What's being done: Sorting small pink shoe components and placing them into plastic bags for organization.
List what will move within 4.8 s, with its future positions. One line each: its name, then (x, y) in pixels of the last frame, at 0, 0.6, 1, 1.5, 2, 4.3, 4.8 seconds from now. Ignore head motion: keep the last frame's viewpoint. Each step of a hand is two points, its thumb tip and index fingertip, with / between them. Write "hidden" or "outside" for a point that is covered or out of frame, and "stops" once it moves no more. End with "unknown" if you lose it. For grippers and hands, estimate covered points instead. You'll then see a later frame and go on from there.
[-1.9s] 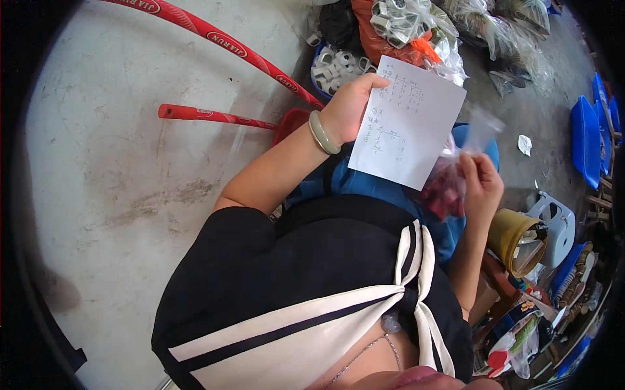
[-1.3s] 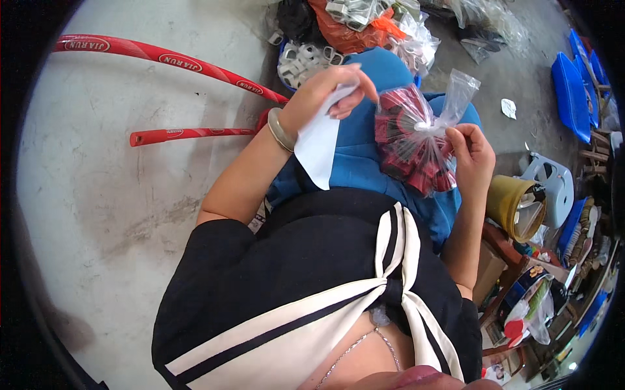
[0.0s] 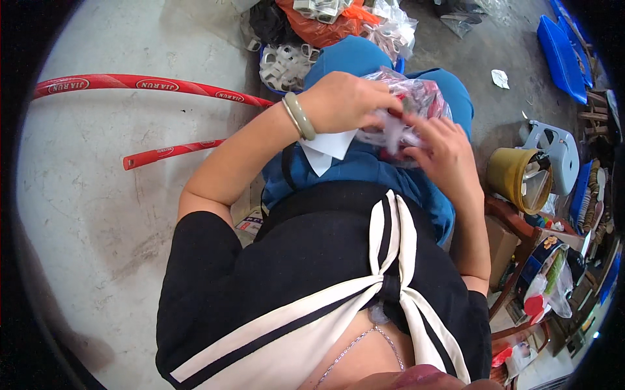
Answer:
white handwritten paper sheet: (326, 148) (323, 136) (345, 138) (326, 142) (327, 143) (394, 191) (344, 127)
clear bag of dark red components: (408, 115) (416, 132) (412, 129) (403, 127) (415, 130) (428, 139) (441, 169)
left hand: (380, 124)/(400, 108) (371, 105)/(387, 99) (390, 79)/(398, 75) (392, 74)/(390, 76) (395, 78)/(398, 79) (466, 154)/(463, 161) (449, 153)/(447, 146)
right hand: (417, 149)/(414, 119) (468, 151)/(467, 137) (442, 180)/(457, 158) (430, 135)/(437, 103) (463, 137)/(463, 109) (467, 172)/(472, 167) (464, 147)/(448, 146)

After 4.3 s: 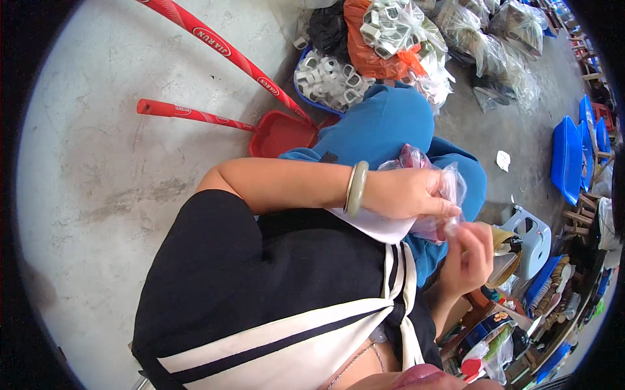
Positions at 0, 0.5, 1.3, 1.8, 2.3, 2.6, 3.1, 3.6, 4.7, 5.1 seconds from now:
white handwritten paper sheet: (381, 225) (359, 150) (361, 196) (363, 204) (358, 192) (343, 153) (334, 184) (333, 188) (313, 148) (348, 101)
clear bag of dark red components: (428, 190) (427, 220) (425, 197) (419, 203) (419, 205) (415, 184) (418, 194) (425, 194) (399, 174) (449, 148)
left hand: (457, 216)/(451, 221) (442, 209)/(443, 203) (383, 182)/(387, 178) (416, 192)/(416, 186) (425, 198)/(429, 192) (418, 195)/(429, 181) (415, 179)/(408, 184) (400, 185)/(409, 184) (380, 111)/(387, 103) (395, 27)/(397, 38)
right hand: (450, 231)/(457, 228) (455, 208)/(440, 201) (483, 210)/(473, 205) (427, 201)/(424, 194) (468, 189)/(456, 187) (471, 191)/(459, 188) (434, 197)/(455, 179) (438, 183)/(431, 170) (400, 177)/(399, 159) (460, 146)/(462, 129)

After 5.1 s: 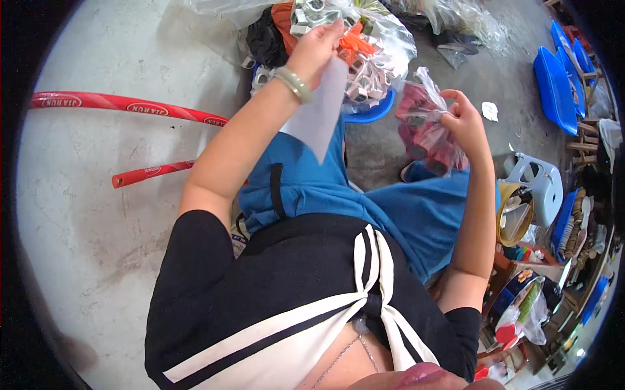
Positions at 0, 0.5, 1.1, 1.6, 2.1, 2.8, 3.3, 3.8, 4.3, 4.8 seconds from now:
white handwritten paper sheet: (320, 109) (377, 120) (404, 103) (404, 89) (404, 87) (402, 87) (349, 57) (327, 63) (357, 72) (379, 75)
clear bag of dark red components: (430, 127) (405, 173) (397, 142) stops
clear bag of pink components: (369, 80) (369, 80) (369, 80) (369, 80) (369, 80) (369, 80) (369, 80) (369, 80) (384, 83) (402, 87)
left hand: (342, 22)/(349, 31) (365, 54)/(365, 64) (382, 47)/(388, 56) (385, 67)/(393, 66) (381, 59)/(386, 60) (384, 59)/(390, 58) (322, 36)/(329, 39) (294, 35)/(296, 43) (331, 50)/(338, 55) (358, 53)/(365, 56)
right hand: (445, 119)/(443, 101) (413, 153)/(423, 150) (410, 93)/(408, 91) (421, 84)/(420, 80) (423, 82)/(422, 78) (421, 83)/(421, 80) (433, 83)/(428, 79) (392, 112)/(391, 111) (385, 87)/(385, 89) (401, 83)/(397, 79)

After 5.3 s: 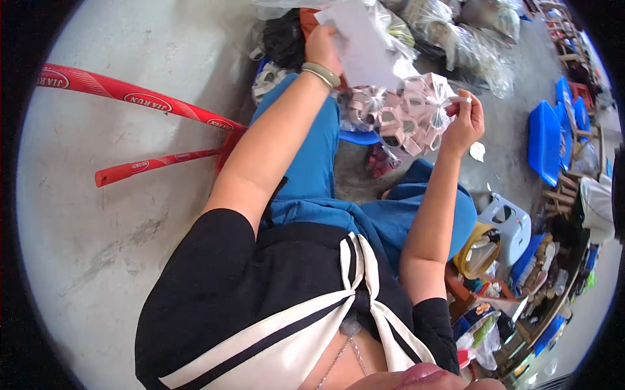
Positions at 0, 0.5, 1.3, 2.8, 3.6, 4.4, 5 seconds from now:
white handwritten paper sheet: (361, 45) (346, 164) (331, 178) (251, 240) (294, 223) (311, 194) (255, 199)
clear bag of pink components: (415, 115) (439, 151) (405, 182) (372, 179) (387, 170) (397, 177) (374, 174)
pink shoe buckle: hidden hidden hidden (393, 180) (408, 174) (394, 166) (379, 176)
left hand: (331, 26)/(341, 22) (408, 132)/(420, 120) (389, 148)/(395, 140) (310, 235)/(327, 222) (372, 208)/(376, 174) (380, 163)/(397, 152) (314, 205)/(323, 174)
right hand: (466, 97)/(461, 92) (512, 112)/(507, 101) (427, 152)/(432, 146) (396, 203)/(404, 173) (400, 186)/(416, 193) (391, 182)/(431, 166) (385, 209)/(409, 161)

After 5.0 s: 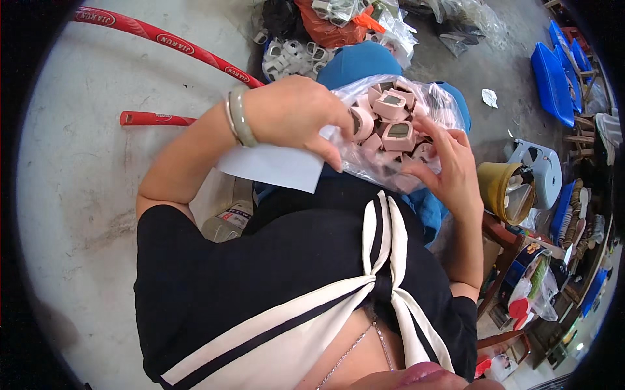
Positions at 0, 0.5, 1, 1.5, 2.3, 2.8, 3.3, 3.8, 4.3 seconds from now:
white handwritten paper sheet: (276, 166) (228, 140) (282, 63) (270, 176) (294, 174) (305, 173) (315, 192) (321, 194) (379, 186)
clear bag of dark red components: hidden hidden hidden hidden (419, 73) (385, 135) (400, 114) (439, 54) (439, 54)
clear bag of pink components: (393, 129) (393, 131) (394, 114) (372, 123) (366, 136) (381, 130) (393, 124) (385, 135) (388, 124)
left hand: (336, 166)/(343, 136) (285, 111)/(276, 89) outside (283, 167)/(284, 156) (308, 239)/(323, 240) (369, 209)/(381, 206) (391, 222)/(397, 220) (395, 223)/(400, 217) (446, 182)/(444, 179)
right hand: (409, 169)/(425, 115) (493, 161)/(495, 156) (524, 149)/(520, 140) (432, 156)/(434, 123) (504, 170)/(493, 164) (389, 150)/(391, 143) (398, 142)/(398, 145) (405, 136)/(401, 142) (393, 183)/(381, 185)

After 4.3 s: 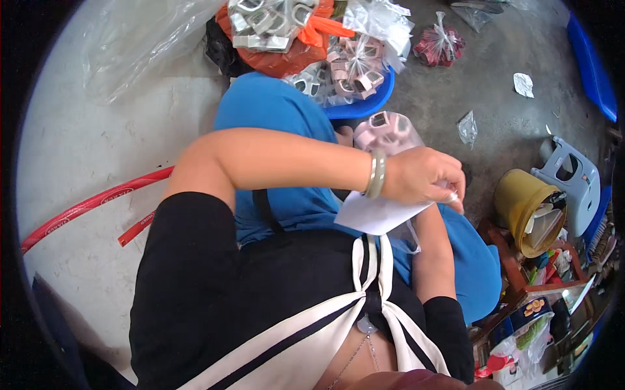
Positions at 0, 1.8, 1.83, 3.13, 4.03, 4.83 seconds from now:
white handwritten paper sheet: (379, 212) (349, 126) (352, 128) (383, 92) (355, 99) (383, 79)
clear bag of pink components: (389, 138) (410, 95) (412, 100) (421, 97) (437, 95) (454, 96)
left hand: (453, 207)/(452, 202) (382, 101)/(375, 101) (384, 103)/(378, 102) (400, 62)/(401, 64) (398, 70)/(396, 66) (427, 47)/(426, 43)
right hand: (419, 169)/(408, 171) (407, 135)/(406, 135) (409, 138)/(408, 139) (457, 113)/(453, 111) (469, 126)/(468, 124) (492, 115)/(490, 107)

